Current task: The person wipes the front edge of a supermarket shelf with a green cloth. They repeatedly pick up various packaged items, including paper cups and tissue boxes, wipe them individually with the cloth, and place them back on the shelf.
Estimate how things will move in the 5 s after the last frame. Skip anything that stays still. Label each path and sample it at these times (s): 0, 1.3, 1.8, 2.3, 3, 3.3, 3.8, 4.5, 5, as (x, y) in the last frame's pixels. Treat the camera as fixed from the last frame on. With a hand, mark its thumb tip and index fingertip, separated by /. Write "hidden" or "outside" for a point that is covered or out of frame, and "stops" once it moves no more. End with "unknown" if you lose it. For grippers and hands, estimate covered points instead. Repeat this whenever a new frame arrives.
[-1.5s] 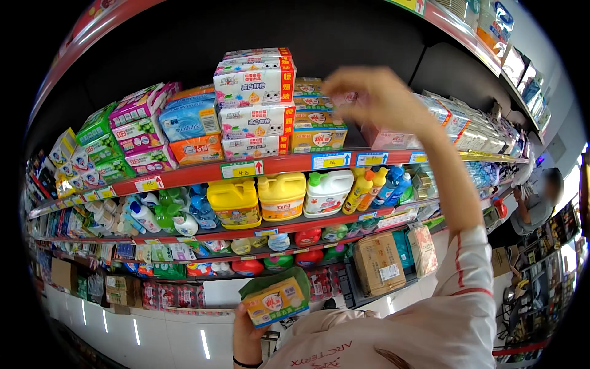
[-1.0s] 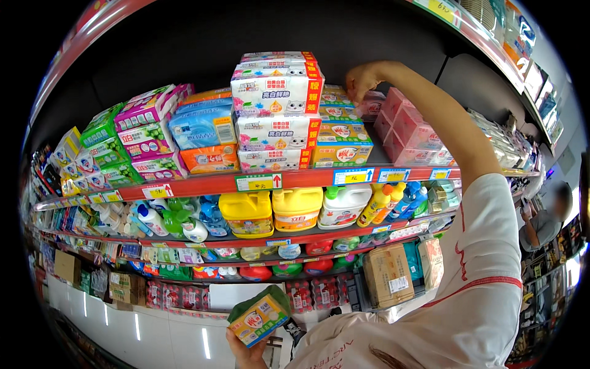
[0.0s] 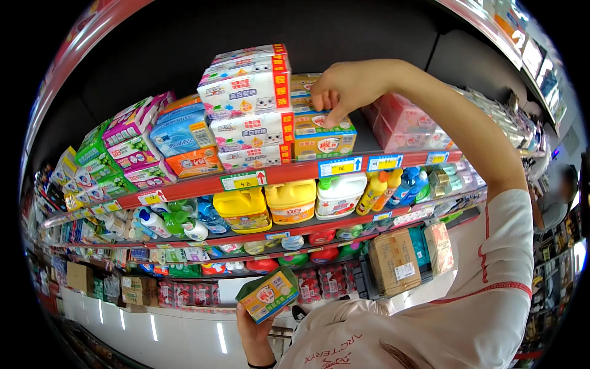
green cloth: (263, 280) (272, 293) (264, 298) (271, 297) (263, 297) (264, 302) (263, 300) (253, 301) (256, 293)
yellow soap pack: (269, 296) (287, 303) (281, 305) (288, 305) (280, 306) (282, 307) (280, 305) (270, 304) (272, 298)
yellow soap pack: (324, 140) (363, 137) stops
yellow soap pack: (315, 121) (323, 120) (316, 121) (326, 117) (358, 117) stops
yellow soap pack: (304, 102) hidden hidden hidden (345, 102) stops
yellow soap pack: (303, 85) (303, 85) (303, 85) (303, 85) (303, 85) (303, 85) (303, 85) (315, 87) (337, 81)
left hand: (234, 302)/(256, 284) (254, 309)/(273, 293) (248, 312)/(267, 296) (256, 313)/(272, 297) (248, 314)/(265, 298) (252, 315)/(267, 299) (249, 313)/(265, 298) (241, 313)/(257, 297) (243, 307)/(259, 292)
right hand: (329, 124)/(327, 108) (309, 109)/(300, 99) (303, 121)/(291, 99) (312, 109)/(296, 105) (346, 110)/(325, 103) (341, 92)/(321, 94) (338, 84)/(320, 96) (318, 80)/(301, 81) (337, 76)/(322, 72)

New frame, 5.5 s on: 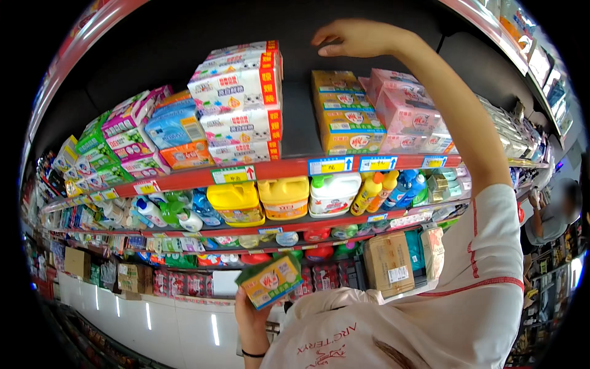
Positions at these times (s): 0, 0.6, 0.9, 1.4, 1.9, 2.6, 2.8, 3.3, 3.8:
green cloth: (263, 265) (271, 231) (287, 209) (345, 220) (353, 248) (293, 271) (271, 263) (254, 266) (252, 263)
yellow soap pack: (272, 281) (337, 229) (356, 218) (361, 207) (366, 196) (314, 253) (330, 223) (351, 104) (356, 106)
left hand: (233, 285)/(255, 267) (277, 225)/(284, 212) (324, 254)/(306, 223) (367, 266)/(362, 230) (353, 292)/(358, 265) (276, 260)/(291, 246) (245, 264)/(262, 246) (230, 266)/(244, 249) (228, 264)/(241, 246)
right hand: (324, 57)/(320, 46) (350, 250)/(349, 201) (366, 217)/(355, 205) (370, 226)/(347, 206) (391, 214)/(363, 199) (320, 271)/(324, 236) (333, 242)/(335, 198) (359, 112)/(341, 79) (363, 114)/(348, 82)

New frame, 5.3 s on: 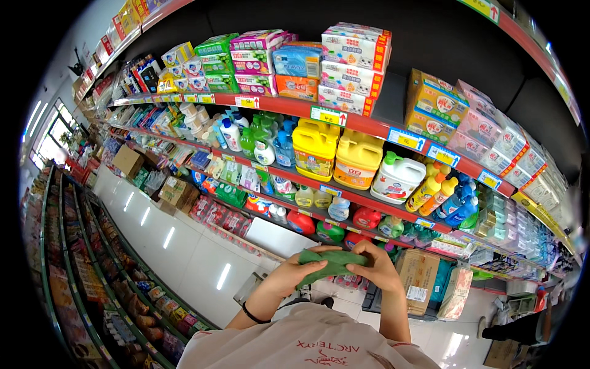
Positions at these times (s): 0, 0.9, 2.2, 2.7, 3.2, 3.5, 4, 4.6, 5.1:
green cloth: (332, 263) (350, 288) (295, 299) (288, 306) (317, 292) (365, 296) (374, 275) (382, 256) hidden
wooden folding stool: (251, 290) (251, 290) (258, 293) (259, 296) (273, 285) (316, 276) (352, 262) (352, 247) (358, 245)
left hand: (325, 260)/(335, 248) (339, 281)/(345, 273) (259, 314)/(252, 312) (255, 312)/(252, 313) (281, 300)/(276, 298) (330, 296)/(324, 293) (346, 285)/(347, 283) (310, 282)/(310, 280) (316, 298)/(314, 295)
right hand: (348, 265)/(352, 255) (374, 283)/(377, 273) (284, 297)/(287, 289) (275, 304)/(276, 297) (293, 312)/(297, 288) (335, 309)/(346, 285) (365, 292)/(377, 273) (366, 272)/(369, 250) (376, 262)/(379, 242)

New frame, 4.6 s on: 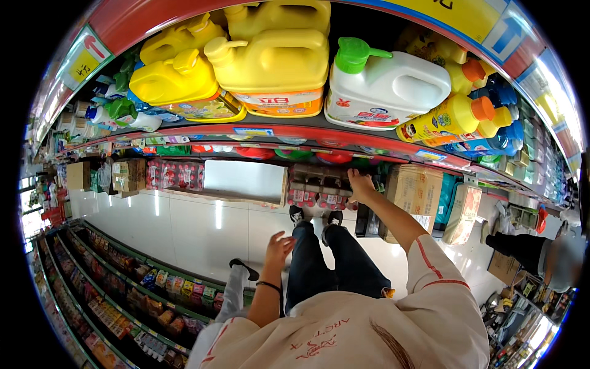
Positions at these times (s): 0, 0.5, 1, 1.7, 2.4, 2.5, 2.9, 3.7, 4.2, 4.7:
green cloth: (369, 177) hidden hidden (275, 205) (173, 207) (177, 211) (171, 225) hidden outside (171, 298)
wooden folding stool: (324, 177) (334, 169) (339, 172) (339, 172) (339, 172) (339, 172) (339, 172) hidden hidden hidden
white soap pack with red edge: hidden hidden hidden hidden hidden hidden hidden outside (218, 363) (274, 331)
left hand: (283, 236)/(283, 231) (296, 254)/(294, 248) (302, 251)/(300, 243) (258, 202)/(263, 190) (147, 215)/(169, 182) (149, 218)/(170, 186) (146, 235)/(164, 203) unknown
right hand: (351, 202)/(350, 171) (363, 184)/(361, 155) (341, 191)/(354, 176) (292, 212)/(296, 193) unknown

